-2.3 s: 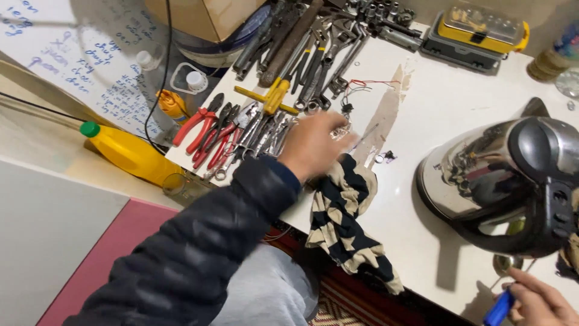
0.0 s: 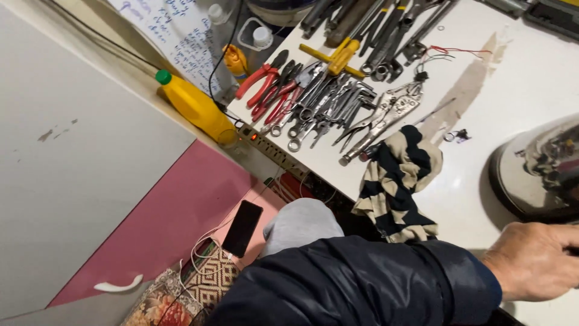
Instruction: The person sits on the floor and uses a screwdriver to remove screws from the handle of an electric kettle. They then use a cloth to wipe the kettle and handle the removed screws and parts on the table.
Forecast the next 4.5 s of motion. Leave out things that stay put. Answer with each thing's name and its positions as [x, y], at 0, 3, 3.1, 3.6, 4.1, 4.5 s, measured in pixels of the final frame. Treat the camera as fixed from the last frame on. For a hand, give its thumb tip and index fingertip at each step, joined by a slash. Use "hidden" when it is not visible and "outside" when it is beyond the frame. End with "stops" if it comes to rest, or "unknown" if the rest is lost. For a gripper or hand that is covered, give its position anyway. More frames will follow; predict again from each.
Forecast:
steel electric kettle with black handle: [543, 177] outside outside outside outside outside

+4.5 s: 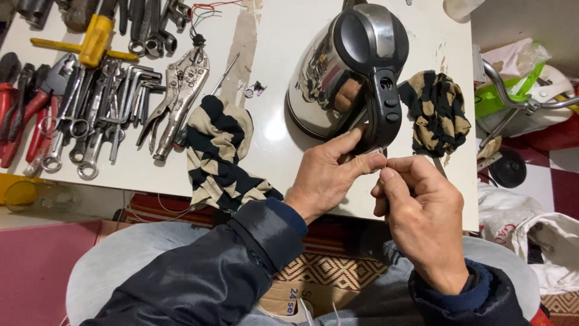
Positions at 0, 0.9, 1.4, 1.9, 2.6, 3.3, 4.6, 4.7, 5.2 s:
small blue screwdriver: [411, 213] [442, 205] hidden hidden hidden hidden hidden hidden hidden
narrow silver trim strip: hidden [380, 152] [387, 157] [387, 156] [387, 156] [376, 156] hidden hidden [275, 120]
left hand: [382, 157]/[381, 131] [375, 158]/[377, 128] [375, 158]/[376, 129] [378, 156]/[380, 133] [380, 156]/[385, 136] [379, 163]/[383, 130] [371, 179]/[373, 169] [374, 173]/[371, 164] [280, 93]/[274, 92]
right hand: [386, 170]/[377, 172] [394, 161]/[387, 174] [395, 172]/[390, 171] [397, 170]/[385, 163] [399, 167]/[386, 170] [396, 164]/[380, 161] [378, 189]/[377, 195] [377, 189]/[376, 194] [381, 184]/[367, 178]

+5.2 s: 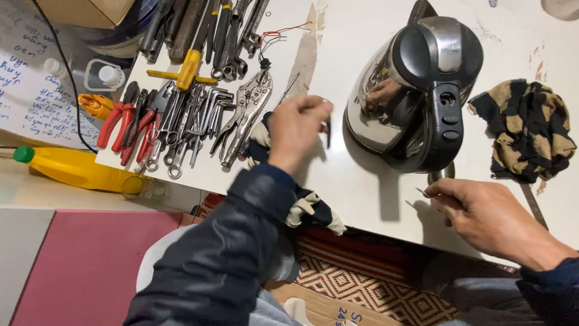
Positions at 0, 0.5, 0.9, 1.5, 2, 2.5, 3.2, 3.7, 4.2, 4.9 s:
steel electric kettle with black handle: [413, 92] [413, 92] [413, 92] [413, 92] [413, 92] [413, 92] [413, 92] [413, 92] [420, 94] [431, 85]
black and beige striped cloth: [299, 195] [299, 195] [299, 195] [299, 195] [284, 173] [292, 154] [290, 157] stops
narrow silver trim strip: [327, 132] [301, 105] [305, 97] [311, 86] [305, 94] stops
left hand: [332, 107]/[327, 106] [301, 77]/[300, 81] [305, 75]/[305, 85] [316, 86]/[305, 81] [284, 193]/[284, 176] [274, 147]/[271, 151] [279, 121]/[266, 127] [267, 108]/[256, 109] [270, 114]/[261, 109] [273, 119]/[265, 126]
right hand: [442, 205]/[426, 197] [442, 205]/[436, 197] [439, 201]/[426, 187] [465, 188]/[449, 169] [452, 186]/[438, 168] [459, 178]/[453, 170] [445, 182]/[454, 164] [417, 194]/[441, 180] [420, 163]/[455, 174] [457, 160]/[490, 168]

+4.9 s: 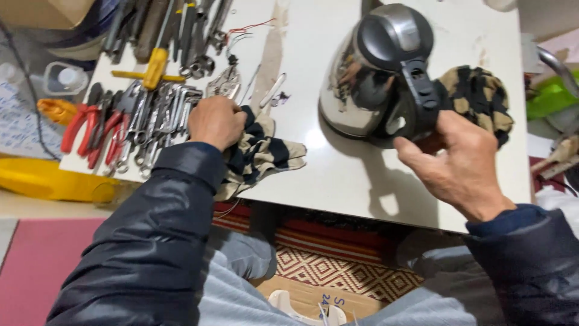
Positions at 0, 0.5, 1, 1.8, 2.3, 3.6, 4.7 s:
small blue screwdriver: hidden hidden hidden [446, 166] [446, 166] [429, 169] [414, 161]
left hand: [239, 115]/[232, 123] [243, 113]/[238, 118] [245, 114]/[239, 115] [245, 117]/[239, 114] [247, 114]/[239, 115] [361, 179]/[356, 165] [232, 104]/[231, 108]
right hand: [402, 140]/[430, 144] [400, 140]/[433, 147] [410, 130]/[426, 136] [434, 117]/[418, 128] [433, 126]/[418, 121] [442, 184]/[451, 179] [419, 152]/[442, 159]

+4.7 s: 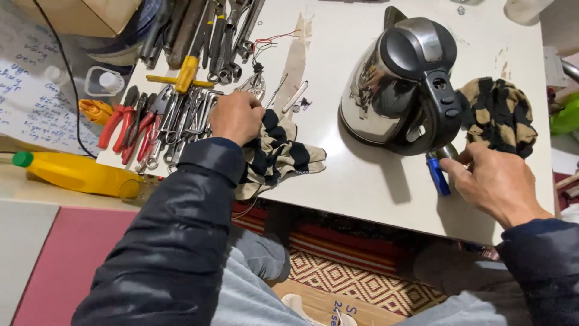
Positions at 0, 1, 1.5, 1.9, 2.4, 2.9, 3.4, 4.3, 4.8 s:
steel electric kettle with black handle: [401, 84] [401, 84] [401, 84] [404, 86] [390, 75] [378, 64] [379, 65] [374, 64] [372, 63]
long screwdriver with red and black handle: [274, 95] [356, 164] [413, 213] [431, 222] [423, 207] [404, 176] [405, 175] [411, 187] [416, 183]
left hand: [259, 108]/[258, 112] [268, 20]/[262, 22] [424, 206]/[417, 206] [433, 177]/[417, 131] [410, 148]/[410, 117] [399, 120]/[395, 89] [400, 120]/[397, 89] [397, 122]/[391, 94] [394, 122]/[387, 93]
right hand: [441, 160]/[464, 169] [423, 188]/[434, 176] [431, 272]/[427, 246] [451, 267]/[443, 247] [443, 246]/[435, 228] [421, 198]/[415, 185] [420, 194]/[410, 182] [423, 197]/[406, 184] [428, 196]/[427, 179]

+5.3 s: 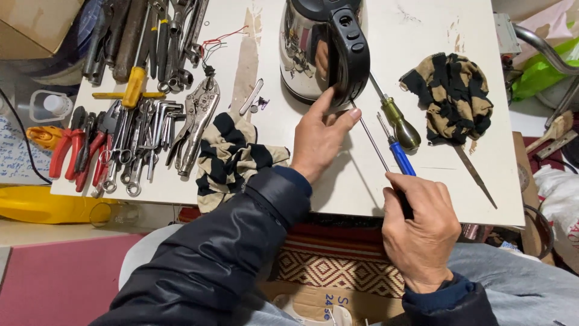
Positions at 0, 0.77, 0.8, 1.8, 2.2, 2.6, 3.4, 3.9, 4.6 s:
left hand: [356, 111]/[331, 86] [372, 121]/[368, 128] [371, 121]/[368, 128] [376, 121]/[369, 127] [365, 122]/[372, 121] [365, 120]/[368, 126] [371, 120]/[367, 124] [366, 119]/[371, 120] [350, 105]/[357, 105]
right hand: [391, 188]/[387, 175] [398, 184]/[380, 185] [397, 184]/[377, 185] [385, 186]/[385, 176] [386, 188]/[382, 178] [388, 189]/[381, 180] [385, 189]/[385, 177] [389, 188]/[383, 183] [389, 189]/[392, 178]

